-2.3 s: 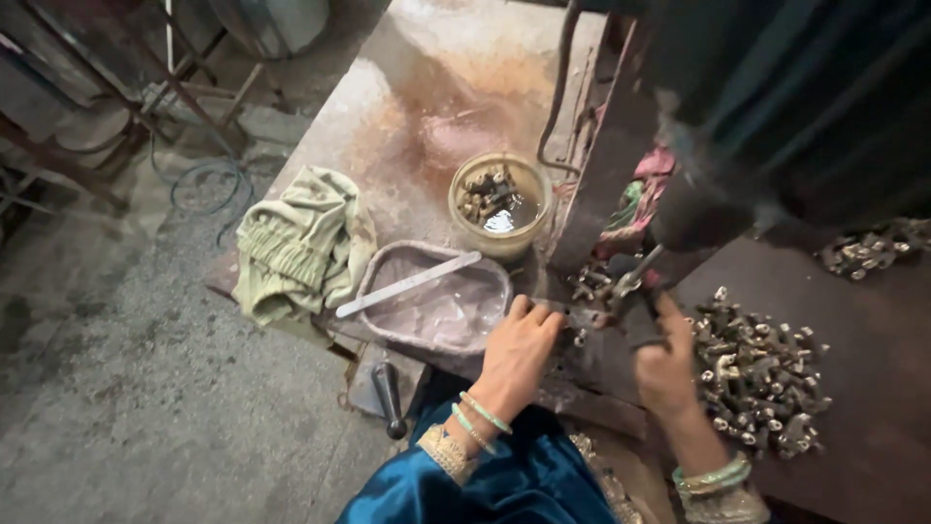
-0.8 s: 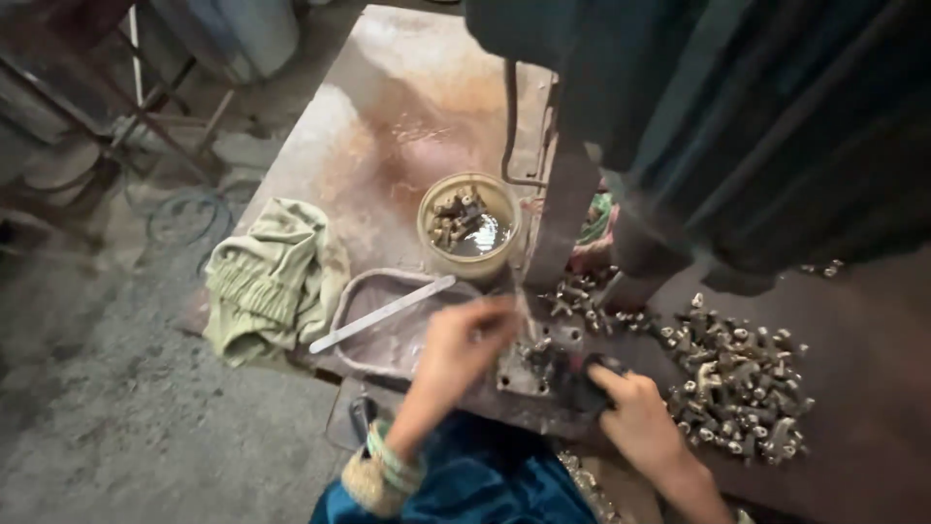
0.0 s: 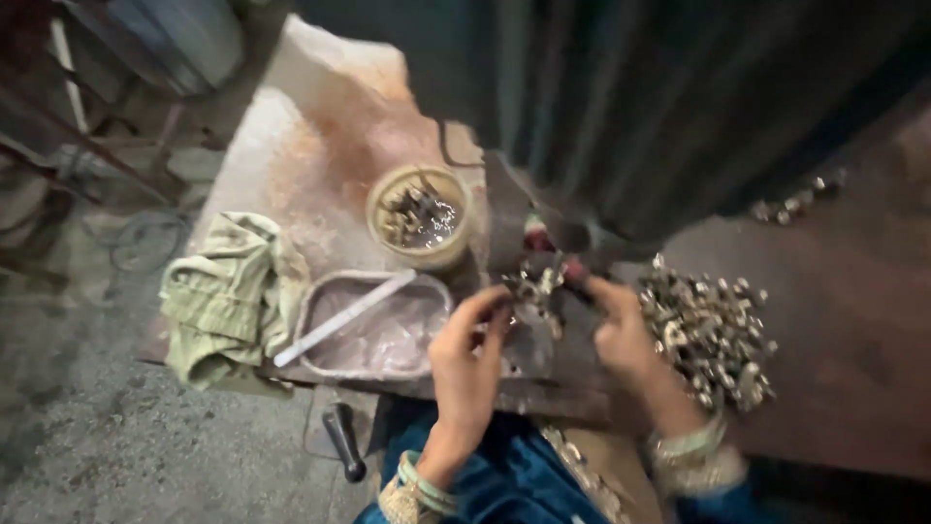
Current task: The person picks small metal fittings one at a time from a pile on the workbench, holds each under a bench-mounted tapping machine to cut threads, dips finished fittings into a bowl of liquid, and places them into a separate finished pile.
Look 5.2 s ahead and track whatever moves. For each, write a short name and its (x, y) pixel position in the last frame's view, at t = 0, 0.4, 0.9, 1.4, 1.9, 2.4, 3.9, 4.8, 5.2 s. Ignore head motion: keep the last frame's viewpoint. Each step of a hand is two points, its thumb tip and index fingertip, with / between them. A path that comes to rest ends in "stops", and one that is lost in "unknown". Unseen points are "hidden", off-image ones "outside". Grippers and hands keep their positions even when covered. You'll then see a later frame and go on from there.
dark hand-held clamp with red band: (564, 279) (569, 284) (568, 287) (566, 280) (569, 286) (542, 298) (545, 291) (557, 293) (560, 298)
small metal fitting: (547, 284) (542, 271) (542, 277) (541, 270) (545, 273) (531, 272) (532, 272) (549, 272) (554, 276)
small metal fitting: hidden (612, 342) (592, 367) (562, 364) (518, 338) (510, 335) stops
left hand: (506, 313)/(503, 290) (601, 378)/(616, 349) (575, 402)/(586, 367) (545, 364)/(558, 349) (516, 365)/(510, 338) (674, 343)/(705, 318) (700, 338)/(710, 320) (418, 331)/(416, 328) (426, 345)/(426, 336)
right hand: (571, 304)/(566, 278) (561, 291)/(540, 285) (563, 295)/(538, 282) (560, 295)/(531, 269) (560, 300)/(540, 269) (553, 322)/(548, 285) (560, 337)/(564, 286) (559, 315)/(554, 267) (558, 318)/(556, 270)

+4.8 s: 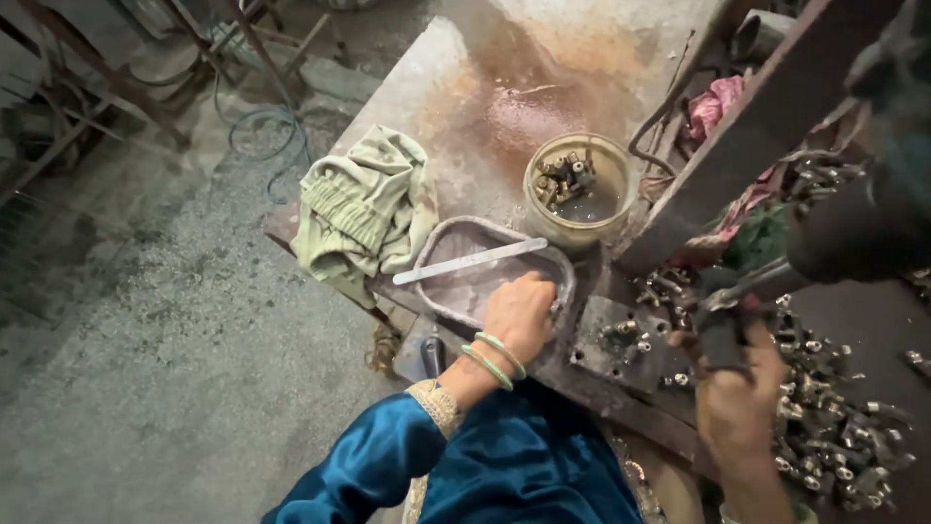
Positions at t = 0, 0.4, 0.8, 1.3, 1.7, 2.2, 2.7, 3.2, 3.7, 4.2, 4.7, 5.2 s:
dark hand-held clamp with red band: (719, 326) (717, 331) (711, 330) (709, 324) (700, 323) (711, 331) (685, 347) (655, 375) (706, 347) (720, 324) (729, 324) (735, 325)
small metal fitting: (717, 301) (718, 307) (706, 304) (704, 298) (697, 299) (706, 304) (686, 317) (626, 320) hidden hidden hidden hidden
small metal fitting: (634, 346) (634, 346) (634, 346) (634, 346) (634, 346) (610, 347) (636, 337) (664, 326) (692, 315) (686, 301) (691, 300) (700, 297)
small metal fitting: hidden hidden hidden hidden hidden hidden hidden hidden hidden (706, 393) (670, 438) (673, 392)
small metal pin: (554, 307) (570, 310) (621, 361) hidden hidden hidden hidden hidden hidden hidden hidden hidden
left hand: (543, 308)/(542, 304) (557, 325)/(557, 316) (607, 384)/(608, 368) (625, 356)/(633, 332) (629, 342)/(629, 307) (611, 355)/(607, 324) (669, 351)/(716, 327) (619, 321)/(618, 302) (700, 343)/(702, 307) (688, 405)/(697, 369) (659, 427)/(670, 433) (637, 398)/(678, 362)
right hand: (710, 348)/(726, 298) (705, 351)/(723, 302) (703, 352)/(699, 308) (702, 345)/(701, 293) (703, 358)/(718, 308) (704, 352)/(712, 298) (693, 376)/(686, 328) (690, 424)/(666, 372) (694, 357)/(694, 314) (709, 329)/(687, 307) (716, 333)/(693, 309) (723, 329)/(697, 302)

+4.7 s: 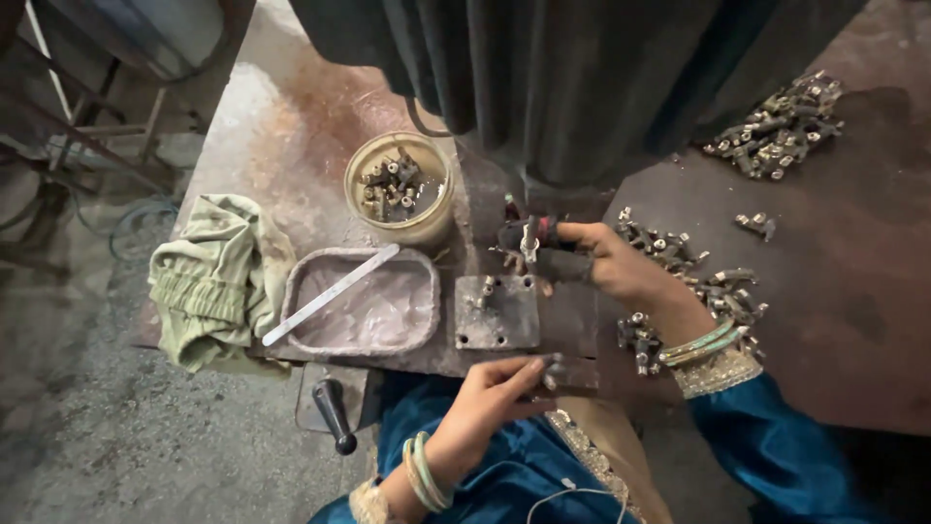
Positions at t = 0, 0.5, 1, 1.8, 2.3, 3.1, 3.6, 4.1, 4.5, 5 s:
dark hand-held clamp with red band: (553, 253) (558, 252) (560, 246) (561, 245) (551, 274) (546, 267) (551, 266) (544, 268) (549, 270) (549, 306)
small metal fitting: (528, 242) (535, 236) (536, 234) (536, 227) (534, 256) (527, 246) (532, 243) (524, 246) (530, 248) (529, 288)
small metal fitting: (551, 373) (537, 331) (523, 289) (502, 315) (502, 315) (502, 315) (502, 315) (502, 315) (502, 315) (508, 301)
small metal pin: hidden (563, 302) (563, 302) (468, 320) (423, 329) (481, 339) (490, 336) hidden hidden hidden
left hand: (537, 367)/(554, 367) (505, 351)/(523, 305) (527, 322)/(534, 303) (582, 366)/(588, 349) (409, 315)/(410, 306) (470, 362)/(467, 348) (478, 333)/(467, 322) (477, 307)/(467, 283) (470, 329)/(464, 297) (467, 301)/(475, 272)
right hand: (544, 265)/(522, 251) (548, 259)/(524, 243) (550, 257)/(523, 236) (557, 259)/(538, 243) (554, 299)/(544, 252) (546, 285)/(527, 239) (566, 288)/(564, 246) (550, 293)/(547, 244) (544, 278)/(530, 248) (561, 327)/(557, 288)

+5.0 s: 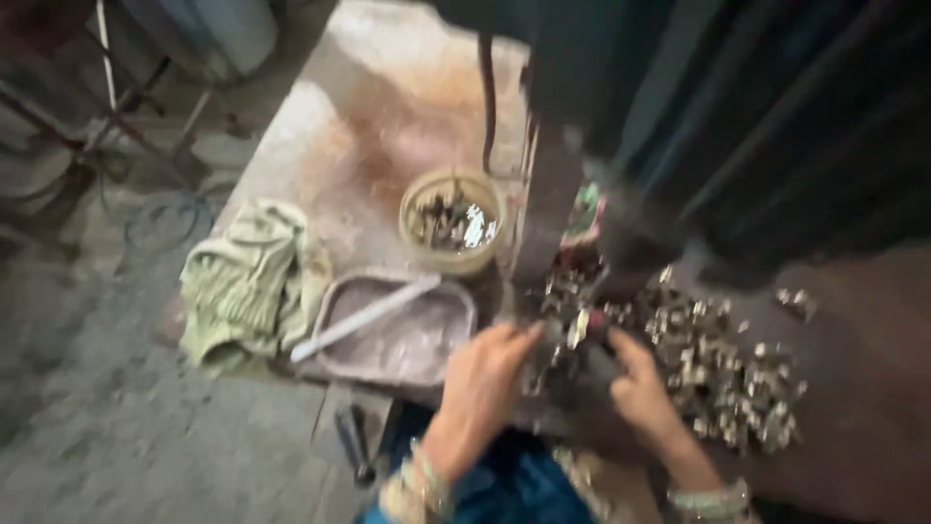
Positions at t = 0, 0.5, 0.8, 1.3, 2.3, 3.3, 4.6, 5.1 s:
dark hand-held clamp with red band: (598, 346) (583, 349) (611, 336) (618, 309) (628, 295) (625, 302) (611, 315) (617, 317)
small metal fitting: (580, 326) (500, 261) hidden hidden hidden hidden hidden hidden
small metal fitting: (570, 337) (580, 323) (586, 314) (599, 283) (604, 276) (611, 275) (600, 289) (606, 291)
small metal fitting: hidden hidden hidden hidden (622, 409) (565, 355) stops
left hand: (538, 333)/(552, 305) (493, 273)/(481, 239) (586, 339)/(584, 307) (589, 376)/(600, 345) (618, 423)/(622, 403) (613, 442)/(625, 422) (527, 392)/(528, 377) (539, 364)/(541, 345)
right hand: (608, 370)/(608, 330) (613, 395)/(578, 350) (602, 358)/(595, 307) (619, 320)/(614, 286) (624, 305)/(594, 275) (637, 336)/(643, 292) (607, 324)/(590, 294) (611, 326)/(599, 293)

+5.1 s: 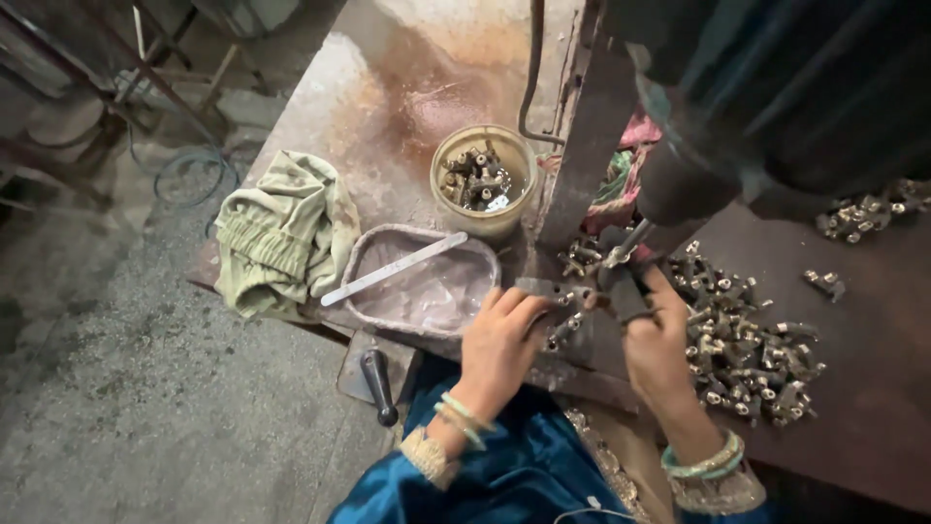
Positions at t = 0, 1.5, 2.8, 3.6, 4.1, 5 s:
dark hand-held clamp with red band: (624, 284) (582, 349) (600, 296) (627, 277) (634, 270) (630, 284)
small metal fitting: (615, 258) (563, 327) hidden hidden hidden hidden
small metal fitting: (567, 329) hidden (580, 272) (599, 261) (613, 250) (624, 255)
small metal fitting: hidden hidden hidden (599, 306) (574, 335) (561, 328)
small metal pin: hidden hidden hidden hidden (625, 318) (473, 294)
left hand: (545, 327)/(548, 307) (554, 322)/(552, 293) (645, 333)/(647, 326) (600, 357)/(621, 324) (577, 355)/(584, 317) (466, 300)/(472, 292)
right hand: (618, 293)/(608, 260) (611, 378)/(583, 333) (619, 322)/(626, 277) (651, 287)/(636, 252) (625, 275)/(602, 243) (630, 305)/(631, 255)

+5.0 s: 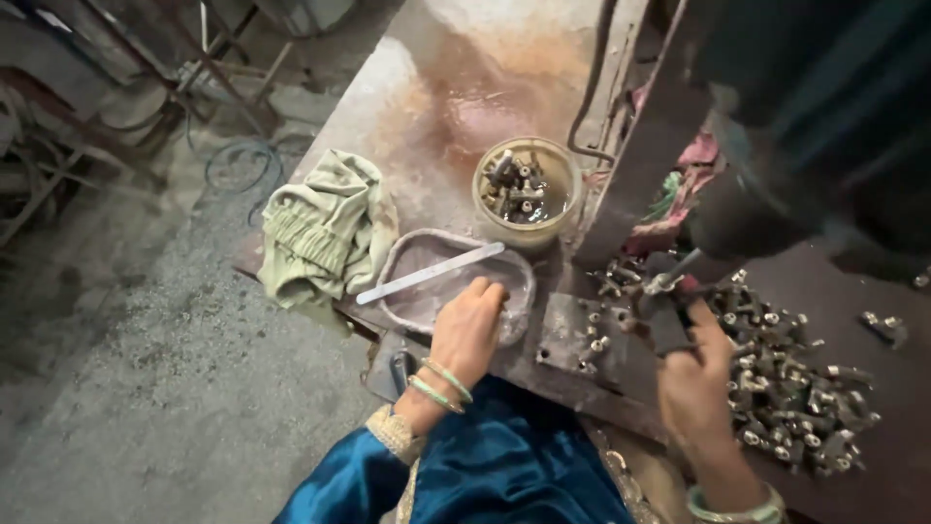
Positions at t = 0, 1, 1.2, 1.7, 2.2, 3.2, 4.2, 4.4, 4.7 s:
dark hand-held clamp with red band: (665, 313) (647, 317) (649, 316) (644, 309) (647, 318) (641, 316) (623, 363) (603, 365) (612, 362)
small metal fitting: (660, 284) (641, 293) (641, 289) (638, 282) (638, 292) (638, 288) (609, 330) (558, 290) hidden
small metal fitting: (594, 352) (594, 352) (594, 352) (569, 337) (572, 329) (575, 346) (568, 336) stops
small metal pin: (503, 309) (573, 364) hidden hidden hidden hidden hidden hidden hidden
left hand: (495, 314)/(502, 306) (563, 380)/(560, 368) (562, 363)/(566, 338) (568, 351)/(567, 321) (571, 349)/(564, 311) (564, 352)/(567, 326) (581, 344)/(587, 316) (549, 310)/(551, 279) (580, 338)/(579, 313)
right hand: (663, 335)/(667, 284) (649, 339)/(640, 291) (643, 322)/(634, 291) (646, 339)/(659, 293) (649, 344)/(644, 290) (633, 330)/(635, 296) (631, 386)/(618, 340) (640, 413)/(616, 367) (641, 391)/(631, 346)

